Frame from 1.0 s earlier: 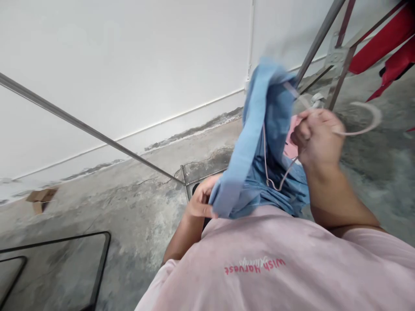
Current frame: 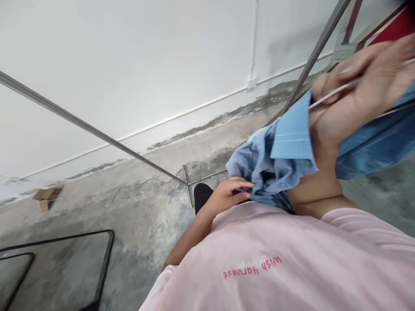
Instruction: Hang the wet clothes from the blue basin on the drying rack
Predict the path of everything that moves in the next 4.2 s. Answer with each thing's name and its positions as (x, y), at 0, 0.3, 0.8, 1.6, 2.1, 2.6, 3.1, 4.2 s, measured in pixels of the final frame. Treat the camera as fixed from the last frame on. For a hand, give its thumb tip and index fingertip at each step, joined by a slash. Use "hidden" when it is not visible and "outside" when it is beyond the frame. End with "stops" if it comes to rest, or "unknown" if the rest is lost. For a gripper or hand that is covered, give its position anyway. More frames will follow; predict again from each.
blue checked shirt: (285, 160) (315, 142) (280, 162) (291, 147) (264, 165) (271, 164) (278, 164) (261, 158)
pale pink wire hanger: (357, 86) (292, 108) (328, 115) (263, 138) (280, 133) (319, 125) (330, 122) (228, 132)
left hand: (252, 196)/(256, 189) (225, 171)/(216, 161) (194, 159)/(197, 162) (196, 147)/(198, 149) (202, 154)/(208, 154) (233, 169)/(231, 164) (210, 157)/(209, 161) (203, 160)/(207, 161)
right hand: (393, 41)/(371, 66) (279, 99)/(286, 101) (331, 105)/(333, 107) (248, 135)/(257, 134) (265, 129)/(277, 129) (314, 118)/(319, 118) (326, 117)/(329, 115) (307, 112)/(328, 91)

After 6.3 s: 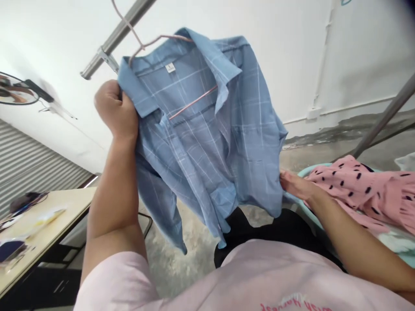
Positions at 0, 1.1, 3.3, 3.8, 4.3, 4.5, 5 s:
blue checked shirt: (204, 138) (193, 141) hidden (182, 134) (158, 139) stops
pale pink wire hanger: (156, 56) (141, 47) hidden (140, 55) (135, 50) stops
left hand: (119, 89)/(117, 104) (110, 73)/(114, 81) unknown
right hand: (279, 173)/(274, 179) (255, 200)/(257, 202) (258, 205)/(261, 208) (258, 207)/(262, 209) (265, 208)/(268, 210) (287, 213)/(291, 215) (276, 196)/(282, 198)

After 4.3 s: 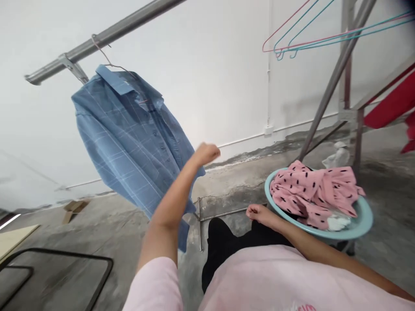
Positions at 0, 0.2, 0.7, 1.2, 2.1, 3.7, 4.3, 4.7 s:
pink sweater with black dashes: (311, 192) (311, 192) (311, 192) (311, 192) (311, 192) hidden (304, 181) (292, 193)
turquoise wire hanger: (337, 26) (337, 26) (337, 26) (337, 26) outside (338, 131) (330, 144) (304, 156)
left hand: (225, 149)/(226, 149) (240, 189)/(241, 184) (214, 221)/(218, 219) (203, 230)/(211, 228) (221, 228)/(225, 229) unknown
right hand: (247, 216)/(249, 217) (266, 216)/(269, 218) (256, 201)/(260, 202) (349, 57)/(364, 40) outside (340, 144)/(336, 153) (323, 164)/(321, 164) (302, 169)/(302, 176)

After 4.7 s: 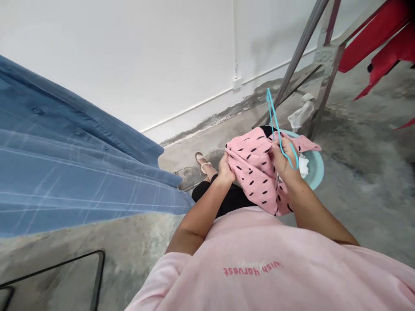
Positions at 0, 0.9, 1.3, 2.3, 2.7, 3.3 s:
pink sweater with black dashes: (261, 168) (267, 176) (268, 178) (249, 169) (246, 179) (244, 175)
turquoise wire hanger: (279, 134) (240, 152) (270, 143) (300, 105) (275, 52) (227, 134)
left hand: (228, 150)/(234, 149) (263, 172)/(258, 162) (244, 156)/(237, 145) (212, 135)/(215, 136) (222, 141)/(224, 142) (208, 146)/(206, 146)
right hand: (272, 145)/(272, 150) (242, 163)/(243, 157) (271, 155)/(271, 152) (290, 101)/(293, 99) unknown

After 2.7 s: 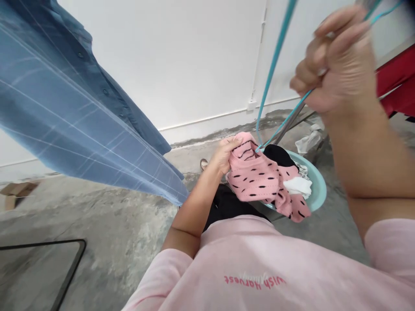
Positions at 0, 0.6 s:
turquoise wire hanger: (305, 78) (252, 134)
left hand: (247, 138)/(247, 141) (235, 141)/(230, 142)
right hand: (364, 13)/(304, 36) (254, 133)/(262, 129)

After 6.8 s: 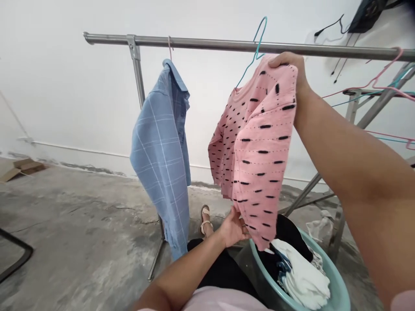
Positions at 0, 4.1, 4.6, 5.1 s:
pink sweater with black dashes: (253, 147) (239, 162) stops
bright pink wire hanger: (373, 99) outside (377, 269) (354, 272)
white garment with blue print: (302, 275) (305, 271) (336, 215) (304, 242)
left hand: (233, 205)/(250, 211) (312, 277)/(313, 278) (350, 237)/(375, 240) (298, 229)/(299, 218)

